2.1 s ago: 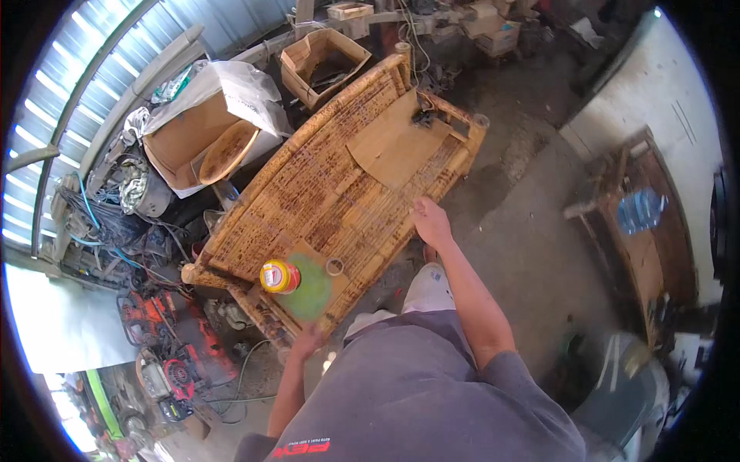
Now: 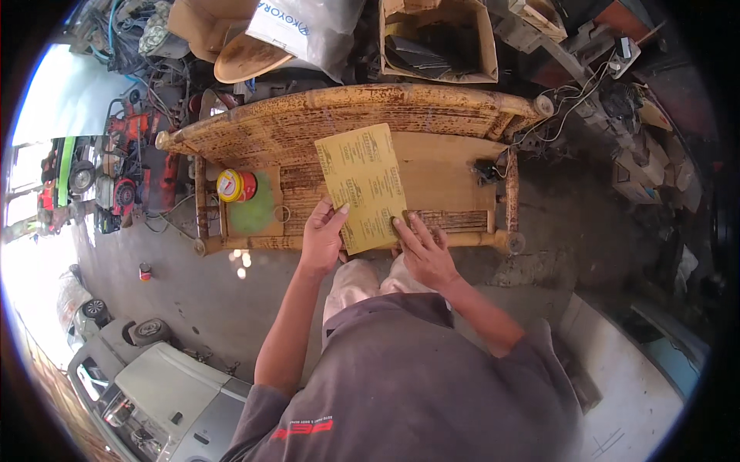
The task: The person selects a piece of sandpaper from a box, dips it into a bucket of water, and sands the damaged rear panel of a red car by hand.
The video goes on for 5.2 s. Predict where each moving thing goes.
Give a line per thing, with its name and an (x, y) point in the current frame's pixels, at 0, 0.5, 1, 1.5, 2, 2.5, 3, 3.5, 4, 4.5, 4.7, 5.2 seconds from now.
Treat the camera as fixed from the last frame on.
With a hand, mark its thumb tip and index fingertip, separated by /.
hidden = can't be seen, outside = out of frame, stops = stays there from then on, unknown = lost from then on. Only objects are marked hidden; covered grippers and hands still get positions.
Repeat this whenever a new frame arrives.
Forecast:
yellow-backed sandpaper sheet: (362, 188) (349, 205) (337, 257) (338, 258) (335, 266) (335, 271) (334, 276) (333, 283) (334, 287) (330, 288) stops
stack of sandpaper sheets: (422, 55) (422, 55) (422, 55) (422, 55) (418, 46) (426, 37) (435, 34) (434, 33) (426, 26) stops
left hand: (346, 203)/(350, 191) (333, 221)/(335, 208) (322, 265)/(321, 257) (323, 266)/(322, 260) (321, 272)/(321, 266) (321, 275)/(321, 271) (319, 280)/(319, 277) (319, 286)/(318, 282) (320, 292)/(318, 286) (318, 291)/(317, 287) (315, 293)/(314, 289) (314, 286)/(311, 281)
right hand: (406, 246)/(399, 231) (431, 207)/(429, 186) (430, 94)/(437, 76) (429, 84)/(432, 69) (437, 62)/(441, 64) (459, 31)/(460, 33) (469, 29)/(471, 31) (470, 30)/(472, 33) (441, 84)/(443, 78) (439, 95)/(443, 86) (431, 73)/(439, 66) (428, 71)/(435, 74)

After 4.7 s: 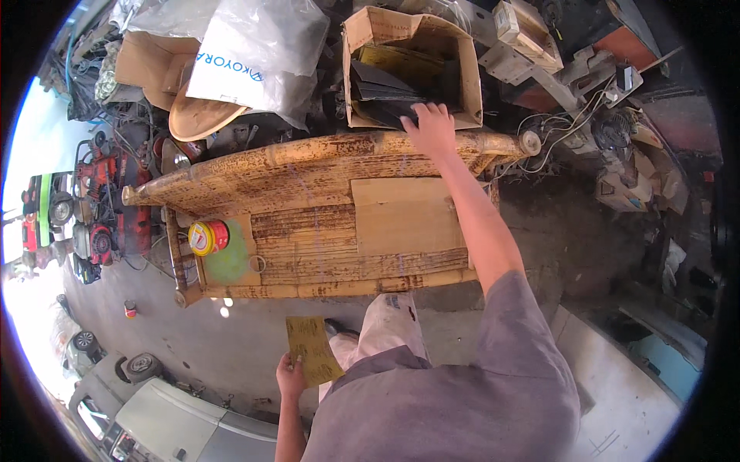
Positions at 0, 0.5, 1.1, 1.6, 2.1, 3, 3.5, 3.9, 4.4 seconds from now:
yellow-backed sandpaper sheet: (312, 351) (310, 349) (303, 302) (344, 144) (404, 85) (404, 85) (404, 85) hidden hidden
black sandpaper with yellow printed back: (395, 111) (391, 106) (438, 122) (487, 205) (382, 284) outside (191, 458) (134, 425) (116, 413)
left hand: (299, 356)/(298, 351) (297, 352)/(294, 346) (291, 308)/(290, 301) (341, 153)/(345, 144) (314, 250)/(334, 246) (217, 451)/(215, 444) (203, 434)/(196, 429) (150, 426)/(152, 425) (122, 408)/(123, 405)
right hand: (406, 120)/(415, 109) (402, 114)/(410, 116) (465, 149)/(475, 144) (512, 229)/(519, 224) (432, 269)/(442, 253) (241, 454)/(226, 455) (189, 435)/(186, 437) (133, 403)/(131, 402) (117, 395)/(114, 392)

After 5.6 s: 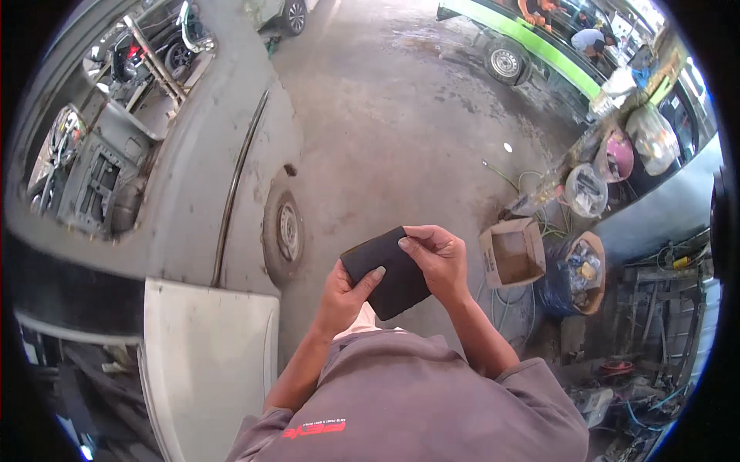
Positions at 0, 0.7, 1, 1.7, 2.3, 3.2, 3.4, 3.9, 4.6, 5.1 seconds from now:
black sandpaper with yellow printed back: (387, 273) (373, 74) (378, 34) outside outside outside outside outside outside outside
left hand: (378, 266)/(374, 248) (358, 59)/(367, 64) (364, 25)/(371, 30) outside outside outside outside outside outside outside
right hand: (404, 238)/(403, 229) (390, 63)/(392, 63) (388, 27)/(390, 27) outside outside outside outside outside outside outside

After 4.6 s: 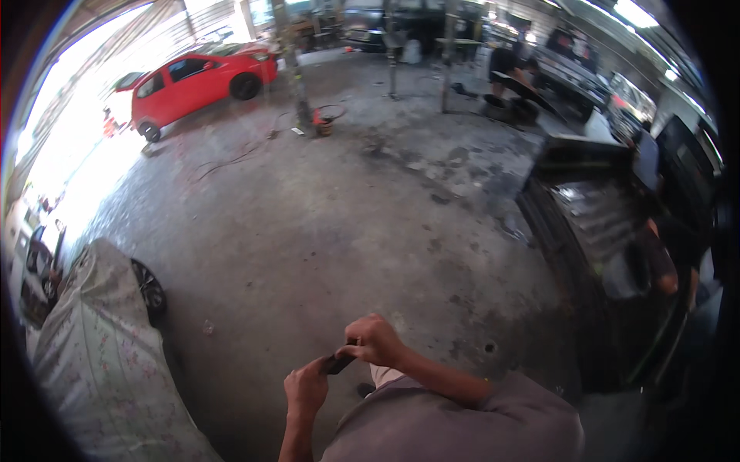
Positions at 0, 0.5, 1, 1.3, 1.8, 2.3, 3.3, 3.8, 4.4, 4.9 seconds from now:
black sandpaper with yellow printed back: (339, 363) (256, 230) (209, 176) (190, 155) (178, 135) (161, 127) (143, 124) (139, 122) (134, 120) (133, 116)
left hand: (324, 366)/(329, 355) (243, 237)/(247, 235) (201, 180)/(202, 183) (183, 157)/(183, 162) (171, 136)/(171, 140) (157, 129)/(156, 130) (140, 126)/(140, 127) (137, 123)/(137, 125) (133, 121)/(132, 121) (132, 114)/(133, 116)
right hand: (342, 350)/(351, 341) (254, 218)/(260, 214) (208, 165)/(210, 166) (192, 145)/(194, 145) (180, 129)/(182, 129) (160, 124)/(161, 123) (143, 123)/(143, 120) (139, 121)/(140, 118) (134, 116)/(136, 116) (133, 114)/(133, 115)

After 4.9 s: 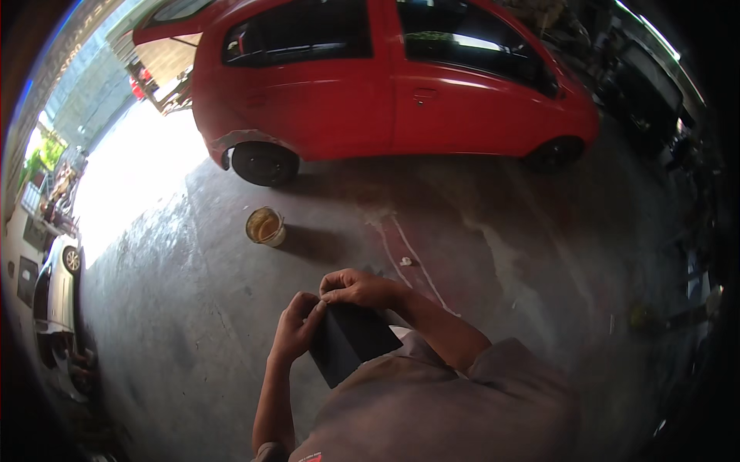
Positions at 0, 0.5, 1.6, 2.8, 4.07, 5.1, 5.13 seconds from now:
black sandpaper with yellow printed back: (353, 341) (271, 268) (181, 174) (207, 160) (222, 229) (272, 235) (273, 237)
black sandpaper half-sheet: hidden hidden (161, 192) (177, 163) hidden hidden hidden
left hand: (321, 302)/(318, 300) (251, 241)/(255, 248) (160, 172)/(164, 178) (176, 153)/(176, 158) (190, 225)/(191, 226) (262, 219)/(262, 216) (262, 218)/(262, 216)
right hand: (325, 298)/(323, 300) (254, 240)/(254, 242) (178, 160)/(182, 163) (210, 152)/(217, 158) (216, 233)/(219, 237) (278, 234)/(286, 235) (279, 235)/(286, 235)

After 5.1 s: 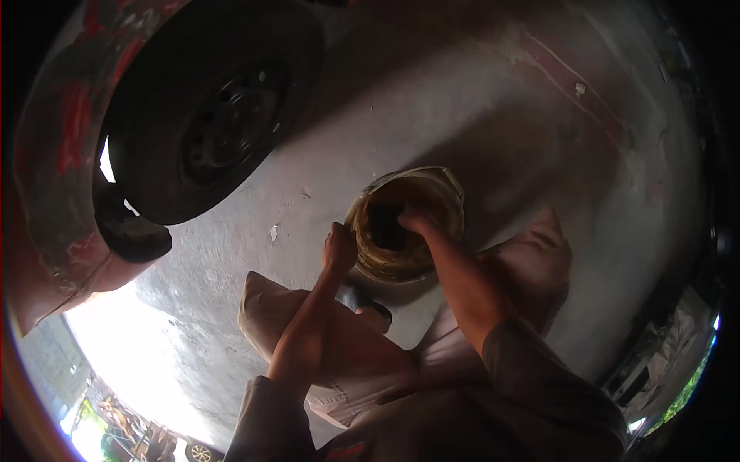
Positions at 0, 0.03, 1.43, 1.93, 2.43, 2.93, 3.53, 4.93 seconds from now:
black sandpaper with yellow printed back: (385, 226) (386, 226) (393, 212) (398, 204) (389, 208) (386, 210) (384, 213) (374, 205)
left hand: (358, 230)/(342, 224) (356, 228)/(342, 223) (389, 212)/(392, 198) (401, 215)/(408, 213) (386, 188)/(375, 176) (389, 189)/(382, 180) (375, 184)/(371, 181) outside
right hand: (400, 215)/(401, 200) (398, 214)/(399, 201) (355, 196)/(355, 184) (358, 191)/(358, 182) (385, 179)/(383, 176) (364, 195)/(379, 173) (379, 188)/(392, 178) (372, 199)/(375, 188)

